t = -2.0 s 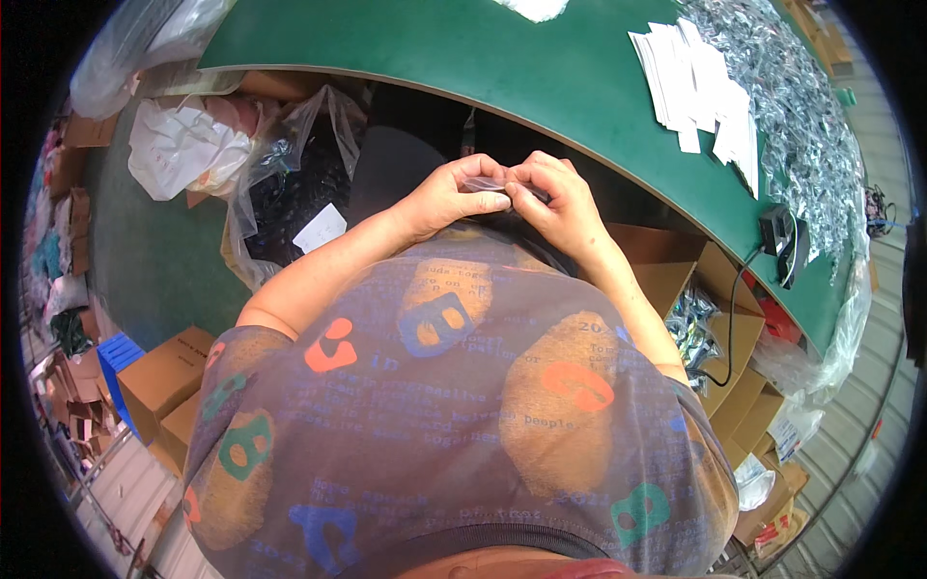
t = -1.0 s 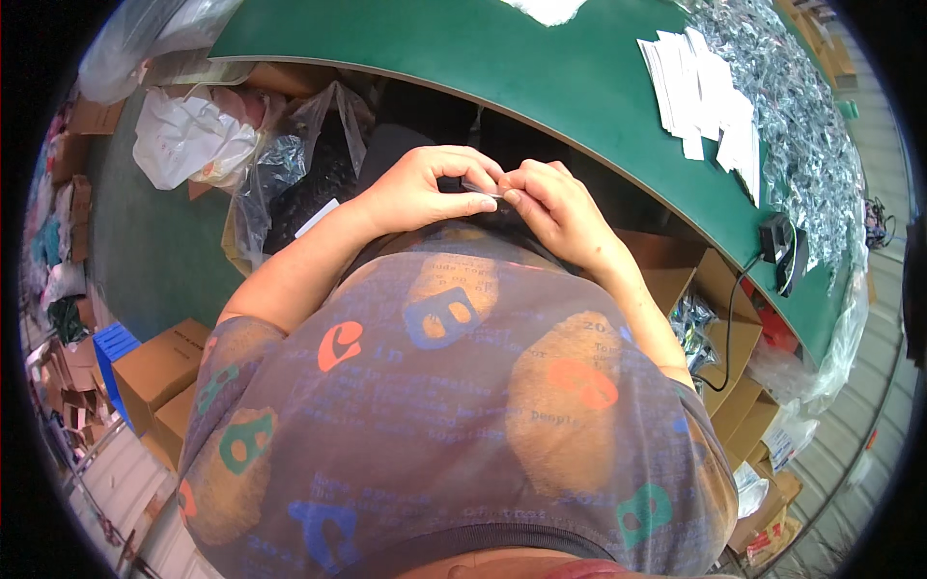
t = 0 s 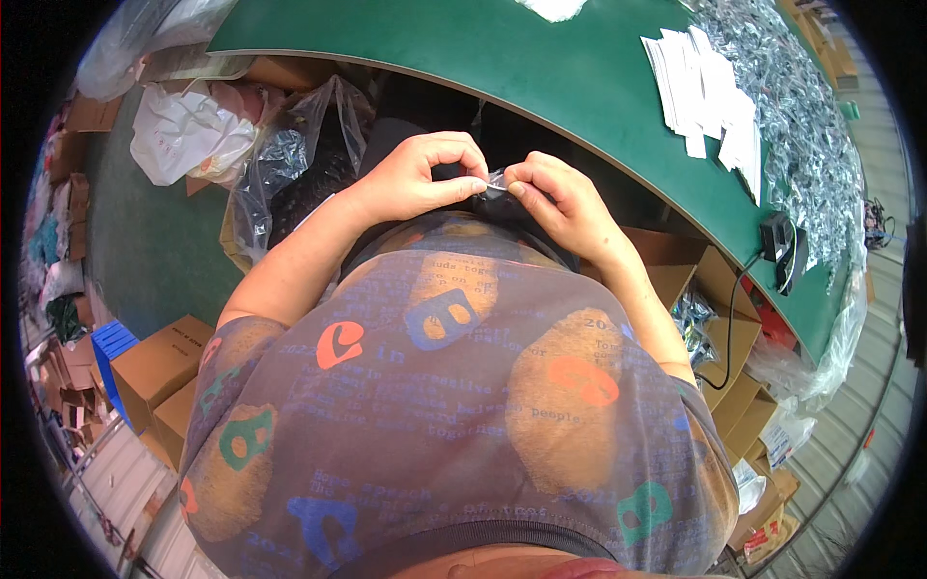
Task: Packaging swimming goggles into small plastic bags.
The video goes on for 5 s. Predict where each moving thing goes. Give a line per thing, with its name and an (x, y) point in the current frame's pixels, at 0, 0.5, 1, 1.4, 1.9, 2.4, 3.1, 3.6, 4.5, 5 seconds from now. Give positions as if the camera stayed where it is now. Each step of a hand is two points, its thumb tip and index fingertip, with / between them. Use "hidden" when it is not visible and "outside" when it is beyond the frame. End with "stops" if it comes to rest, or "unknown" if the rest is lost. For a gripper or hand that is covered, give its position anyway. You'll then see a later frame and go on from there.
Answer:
dark swimming goggles in a clear bag: (498, 200) (497, 197) (505, 202) (648, 222) (771, 406) hidden hidden hidden hidden hidden
black swimming goggles with mirrored lenses: hidden hidden outside outside outside outside (415, 90) (436, 82) (469, 50) (440, 79)
clear plastic goggle insert: hidden hidden hidden hidden hidden hidden hidden outside (473, 119) (443, 136)
left hand: (477, 190)/(474, 183) (485, 188)/(481, 177) (485, 197)/(485, 189) (438, 78)/(434, 73) outside outside (420, 110)/(432, 104) (443, 100)/(456, 95) (463, 63)/(487, 52) (442, 90)/(461, 58)
right hand: (514, 191)/(508, 181) (513, 186)/(509, 176) (521, 203)/(521, 193) (711, 211)/(709, 193) (810, 419)/(816, 409) (771, 100)/(773, 81) outside outside (485, 85)/(486, 51) (511, 112)/(539, 62)

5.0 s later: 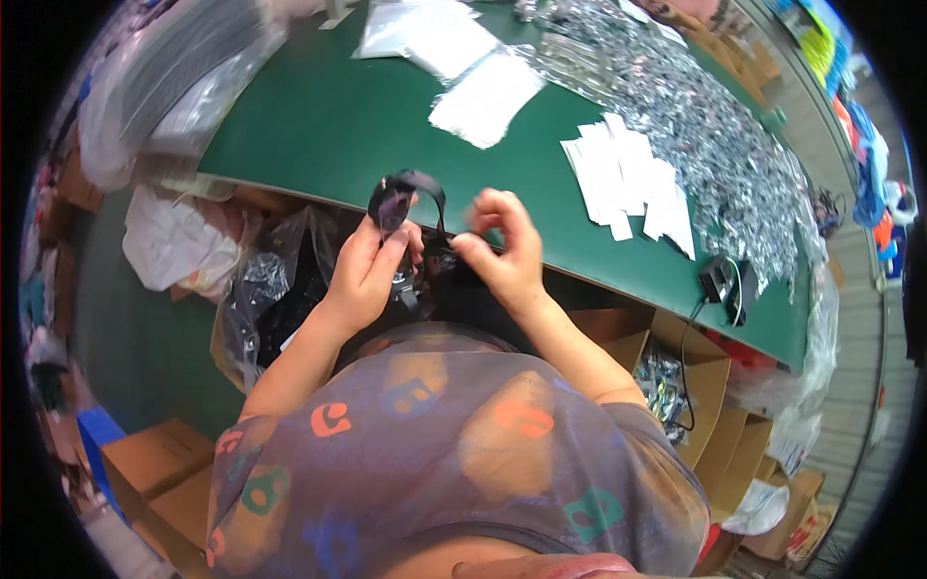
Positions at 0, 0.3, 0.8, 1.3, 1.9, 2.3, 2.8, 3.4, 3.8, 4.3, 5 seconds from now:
black swimming goggles with mirrored lenses: (398, 232) (363, 186) (442, 259) (434, 248) (453, 250) (465, 251) (462, 252) (450, 250) (440, 239) (434, 248) (440, 249)
clear plastic goggle insert: (406, 272) (416, 271) (432, 270) (430, 255) (451, 246) (463, 247) (459, 246) (454, 243) hidden hidden hidden
small clear accessory packet: hidden hidden (666, 142) (617, 141) (456, 280) (462, 277) (459, 280) (457, 269) hidden hidden hidden
white paper slip: hidden hidden hidden hidden hidden hidden (659, 175) (494, 292) (455, 241) (430, 238) (445, 265)
left hand: (401, 234)/(414, 204) (343, 199)/(340, 151) (434, 267)/(449, 257) (439, 249)/(450, 225) (455, 267)/(466, 246) (463, 275)/(478, 254) (463, 277)/(476, 252) (459, 268)/(469, 245) (457, 262)/(464, 237) (431, 247)/(460, 223) (447, 279)/(455, 250)
right hand: (457, 244)/(474, 197) (480, 261)/(466, 258) (665, 140)/(668, 134) (626, 152)/(619, 148) (507, 260)/(505, 248) (615, 191)/(630, 202) (629, 198)/(630, 214) (463, 290)/(466, 279) (456, 277)/(456, 284) (469, 262)/(448, 253) (474, 189)/(484, 173)

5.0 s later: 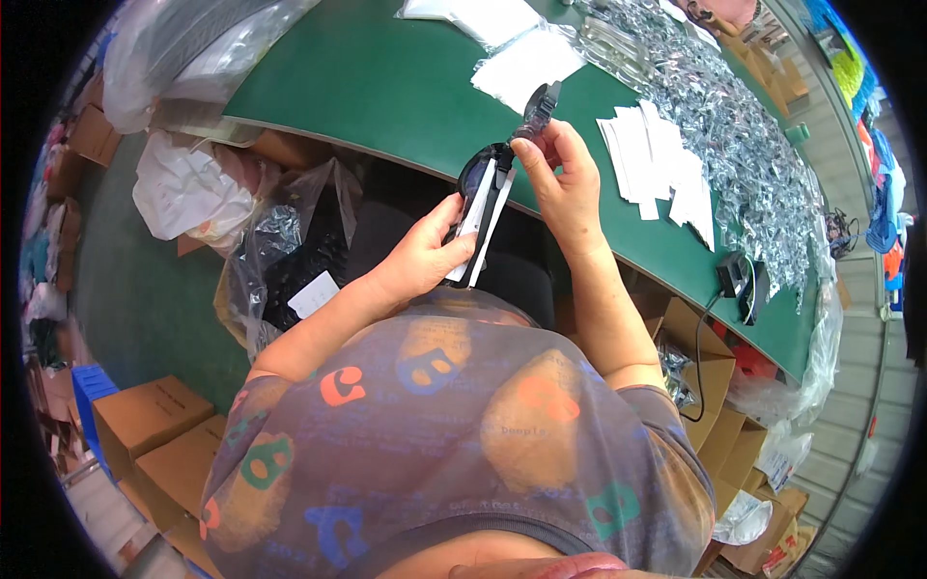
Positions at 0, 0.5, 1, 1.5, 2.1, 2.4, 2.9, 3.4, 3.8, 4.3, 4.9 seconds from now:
black swimming goggles with mirrored lenses: (478, 200) (484, 215) (457, 240) (434, 278) (438, 267) (580, 198) (585, 196) (569, 202) (567, 208) (560, 209) (558, 203)
white paper slip: (475, 221) (472, 224) (453, 242) (431, 279) (442, 260) (578, 168) (588, 163) hidden hidden hidden hidden
left hand: (477, 235)/(485, 208) (480, 231)/(492, 225) (468, 249)/(483, 244) (444, 238)/(472, 265) (451, 230)/(472, 285) (478, 113)/(487, 103) (506, 81)/(508, 71) (524, 65)/(516, 58) (546, 24)/(566, 23) (539, 39)/(539, 40) (525, 44)/(550, 45)
right hand: (514, 147)/(524, 133) (516, 145)/(515, 119) (491, 200)/(474, 179) (493, 251)/(471, 237) (475, 256)/(470, 241) (539, 215)/(547, 208) (549, 205)/(556, 196) (534, 218)/(541, 207) (532, 231)/(540, 212) (527, 231)/(533, 215) (528, 225)/(534, 206)

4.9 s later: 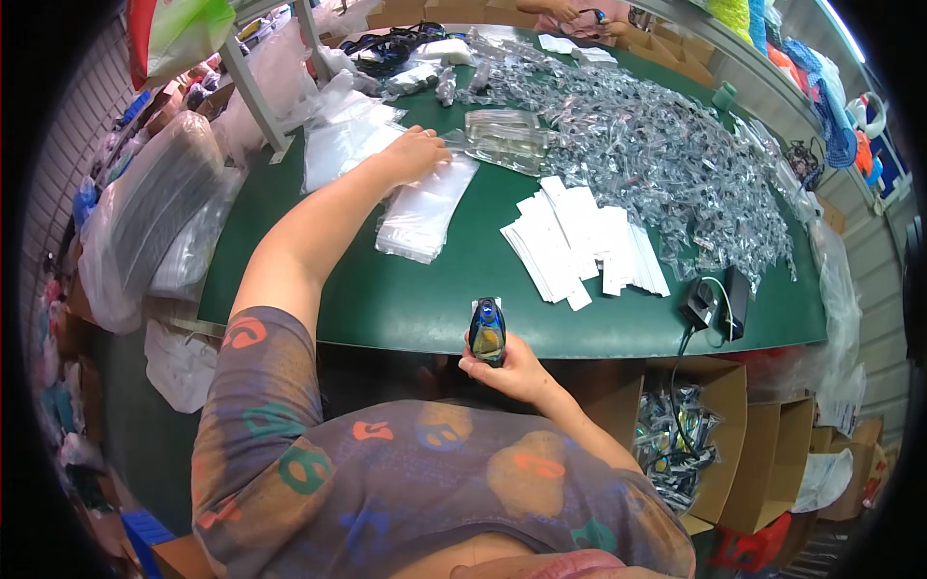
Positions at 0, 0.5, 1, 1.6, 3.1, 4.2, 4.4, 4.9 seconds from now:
black swimming goggles with mirrored lenses: (487, 334) (489, 337) (493, 324) (469, 311) (456, 349) (469, 319) (462, 292) (456, 324)
white paper slip: hidden hidden (479, 305) (456, 297) hidden hidden hidden hidden
small clear zip bag: (432, 195) (424, 189) (418, 331) (406, 347) (411, 309) (409, 262) (398, 273) (417, 280)
left hand: (425, 170)/(448, 160) (416, 168)/(411, 160) (387, 325)/(392, 318) (404, 343)/(395, 339) (393, 314)/(394, 304) (438, 326)/(437, 319) (445, 330)/(442, 325) (456, 325)/(466, 293)
right hand: (464, 366)/(466, 345) (465, 370)/(468, 349) (460, 368)/(464, 347) (428, 347)/(435, 321) (436, 349)/(438, 330) (493, 300)/(448, 312) (457, 319)/(462, 294) (449, 354)/(440, 328)

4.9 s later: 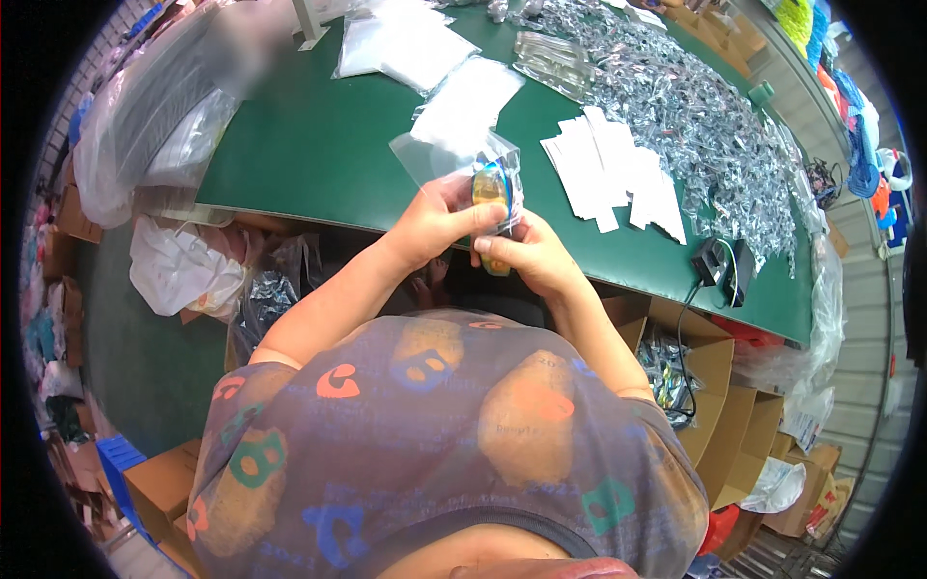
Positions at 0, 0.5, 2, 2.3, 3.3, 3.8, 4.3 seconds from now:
black swimming goggles with mirrored lenses: (494, 214) (494, 203) (519, 156) (533, 166) (492, 259) (458, 270) (471, 287)
small clear zip bag: (461, 164) (469, 164) (524, 144) (532, 158) (495, 257) (458, 270) (473, 285)
left hand: (498, 212)/(506, 187) (489, 176)/(506, 191) (494, 192)/(496, 183) (509, 216)/(511, 208) (469, 260)/(443, 243) (427, 263)/(411, 243) (460, 316)/(458, 305)
right hand: (484, 243)/(474, 219) (506, 256)/(506, 191) (516, 205)/(525, 188) (536, 188)/(543, 190) (517, 298)/(539, 209) (458, 289)/(461, 249) (458, 312)/(467, 261)

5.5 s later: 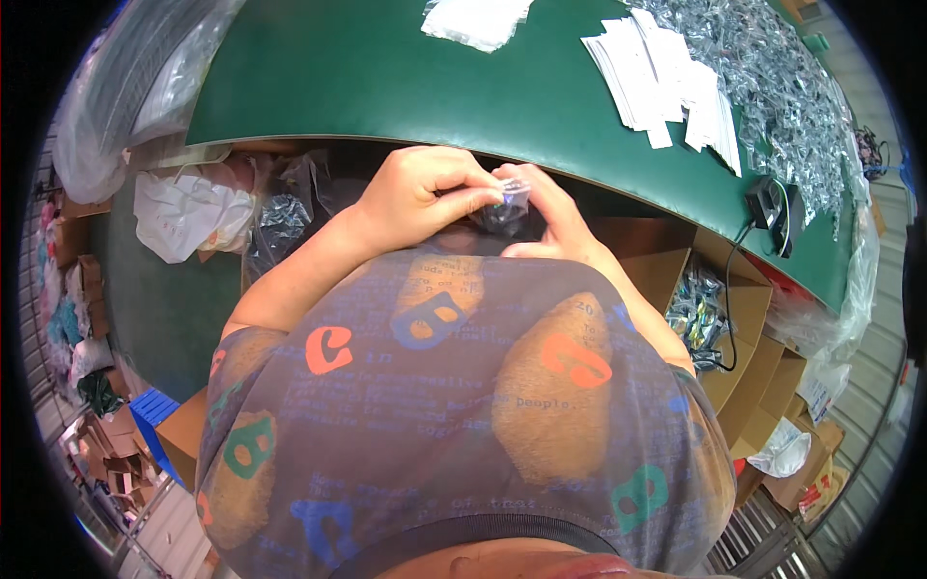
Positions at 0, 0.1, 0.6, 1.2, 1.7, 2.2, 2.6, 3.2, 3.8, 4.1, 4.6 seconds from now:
black swimming goggles with mirrored lenses: (503, 214) (499, 207) (489, 206) (467, 207) stops
small clear zip bag: (504, 207) (502, 196) (492, 198) (468, 193) stops
left hand: (489, 201)/(494, 191) (488, 187)/(491, 178) (482, 198)/(470, 184) (470, 188)/(463, 108) (473, 192)/(470, 107) (473, 187)/(473, 107) (473, 182)/(471, 103) (481, 183)/(478, 106) (476, 184)/(474, 163) (443, 180)/(446, 155) (438, 184)/(446, 167)
right hand: (496, 251)/(499, 176) (518, 218)/(531, 170) (521, 181)/(521, 174) (516, 179)/(510, 180) (510, 188)/(513, 181) (506, 184)/(507, 178) (497, 180)/(496, 172) (492, 175)/(492, 169) (492, 177)/(487, 169) (491, 182)/(486, 173) (484, 188)/(479, 180)

